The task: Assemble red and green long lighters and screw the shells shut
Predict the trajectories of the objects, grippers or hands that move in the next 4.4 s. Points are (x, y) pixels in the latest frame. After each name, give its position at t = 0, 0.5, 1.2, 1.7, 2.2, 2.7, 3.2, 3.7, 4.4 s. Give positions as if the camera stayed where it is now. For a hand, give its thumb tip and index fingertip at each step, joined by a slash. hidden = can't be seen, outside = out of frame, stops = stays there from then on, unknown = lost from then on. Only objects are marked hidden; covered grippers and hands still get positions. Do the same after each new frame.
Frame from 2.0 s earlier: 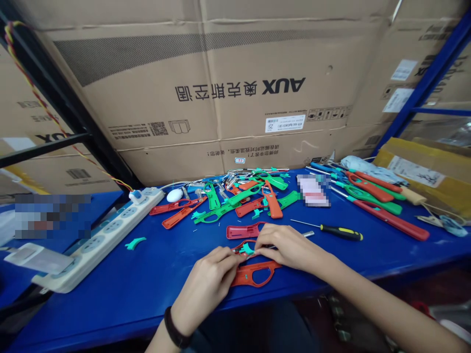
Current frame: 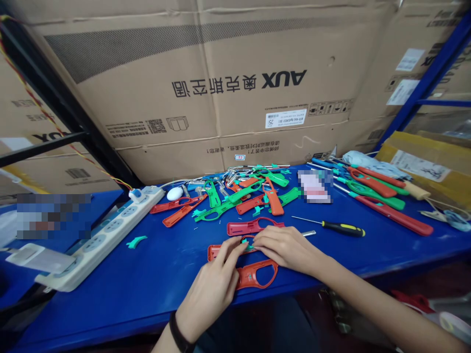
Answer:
orange-red lighter body with metal nozzle: (248, 250) (249, 247) (246, 239) (246, 239) (246, 239) (235, 242) stops
left hand: (232, 267)/(249, 246) (232, 263)/(252, 246) (214, 280)/(225, 253) (229, 240)/(235, 218) (199, 187)/(195, 193) (217, 248)/(220, 243) (220, 248)/(222, 243) stops
right hand: (258, 248)/(255, 248) (260, 248)/(251, 248) (251, 206)/(243, 214) (256, 204)/(249, 211) (250, 219)/(244, 220) (244, 241)/(244, 240) stops

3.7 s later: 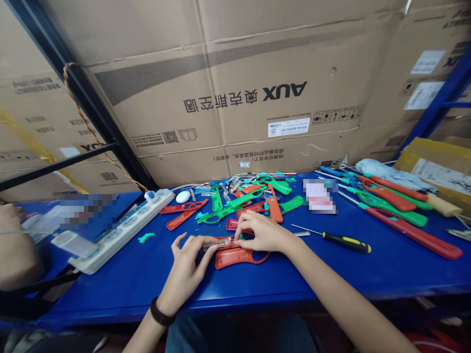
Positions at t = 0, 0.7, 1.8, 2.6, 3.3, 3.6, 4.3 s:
orange-red lighter body with metal nozzle: (230, 244) (231, 244) (230, 244) (229, 243) (232, 244) (234, 243) (241, 246)
orange-red lighter cover shell: (239, 257) (239, 257) (239, 257) (239, 257) (239, 257) (239, 257) (245, 276)
left hand: (216, 248)/(219, 244) (218, 248)/(221, 245) (220, 245)/(223, 243) (222, 242)/(223, 242) (223, 244)/(229, 237) (220, 258)/(230, 238) (226, 301)/(234, 292)
right hand: (238, 244)/(236, 243) (238, 243)/(236, 243) (237, 241)/(237, 241) (236, 240)/(237, 240) (237, 241)/(234, 241) (236, 231)/(235, 233) (265, 231)/(261, 233)

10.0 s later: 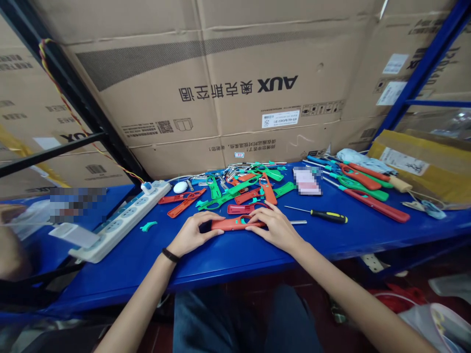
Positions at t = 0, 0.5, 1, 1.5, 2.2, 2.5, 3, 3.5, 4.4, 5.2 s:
orange-red lighter body with metal nozzle: (236, 227) (236, 227) (239, 225) (240, 228) (234, 214) (238, 215) (235, 231) (240, 248) (214, 233) (231, 226)
orange-red lighter cover shell: (234, 224) (234, 224) (238, 223) (238, 226) (233, 215) (236, 217) (232, 234) (237, 252) (211, 236) (228, 228)
green lighter trigger: (244, 221) (243, 221) hidden hidden (241, 209) (245, 210) (242, 225) (248, 241) (219, 230) (235, 224)
black and yellow screwdriver: (324, 215) (324, 215) (324, 215) (324, 215) (324, 215) (324, 215) (324, 215) (324, 215) (324, 215) (334, 210)
left hand: (224, 232)/(225, 220) (224, 232)/(225, 220) (224, 228)/(228, 218) (226, 231)/(227, 227) (229, 226)/(230, 233) (234, 230)/(234, 235) (228, 251)/(229, 259) (236, 274)/(236, 280) (194, 237)/(202, 259) (218, 213)/(215, 214)
right hand: (248, 227)/(249, 226) (248, 229)/(250, 229) (251, 230)/(249, 223) (254, 228)/(245, 223) (242, 199)/(241, 200) (247, 192)/(241, 191) (264, 177)/(258, 179) (252, 208)/(245, 206) (288, 226)/(281, 217) (323, 208)/(325, 205)

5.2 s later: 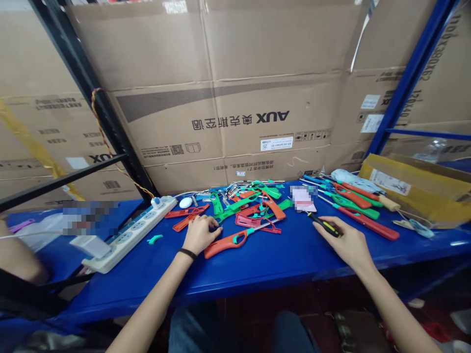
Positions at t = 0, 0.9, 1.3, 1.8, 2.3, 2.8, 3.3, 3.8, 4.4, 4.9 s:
orange-red lighter body with metal nozzle: (232, 241) (229, 241) (228, 241) (228, 245) (225, 247) (224, 248) (226, 246) stops
orange-red lighter cover shell: (229, 242) (226, 243) (225, 242) (226, 246) (223, 248) (222, 250) (218, 251) (215, 253) stops
black and yellow screwdriver: (327, 227) (256, 192) (256, 194) (216, 206) (209, 215) (209, 216) (199, 220) (198, 220) (196, 221) (193, 222)
left hand: (221, 228)/(218, 228) (207, 247)/(204, 251) (208, 248)/(205, 252) (215, 257)/(213, 247) stops
right hand: (317, 224)/(319, 221) (249, 194)/(250, 192) (248, 195)/(250, 193) (210, 206)/(211, 192) (201, 216)/(201, 202) (198, 217)/(201, 211) (192, 213)/(191, 216) unknown

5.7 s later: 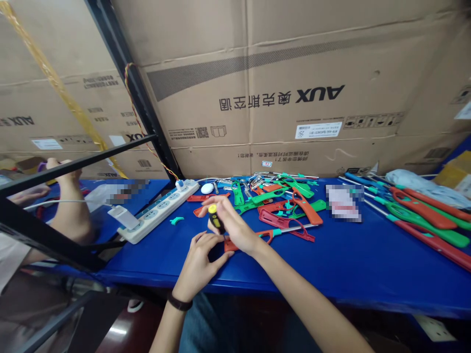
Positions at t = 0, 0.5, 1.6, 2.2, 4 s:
orange-red lighter body with metal nozzle: (248, 240) (248, 241) (250, 239) (251, 240) (191, 215)
orange-red lighter cover shell: (232, 245) (231, 245) (232, 245) (231, 246) (188, 217)
black and yellow screwdriver: (217, 221) (214, 217) (217, 227) (218, 227) (324, 234)
left hand: (231, 251)/(230, 241) (231, 251)/(229, 241) (230, 250)/(228, 240) (229, 250)/(228, 240) (185, 230)/(182, 223)
right hand: (213, 207)/(208, 209) (208, 211)/(206, 212) (195, 238)/(219, 217) (173, 237)/(215, 226) (300, 221)/(302, 222)

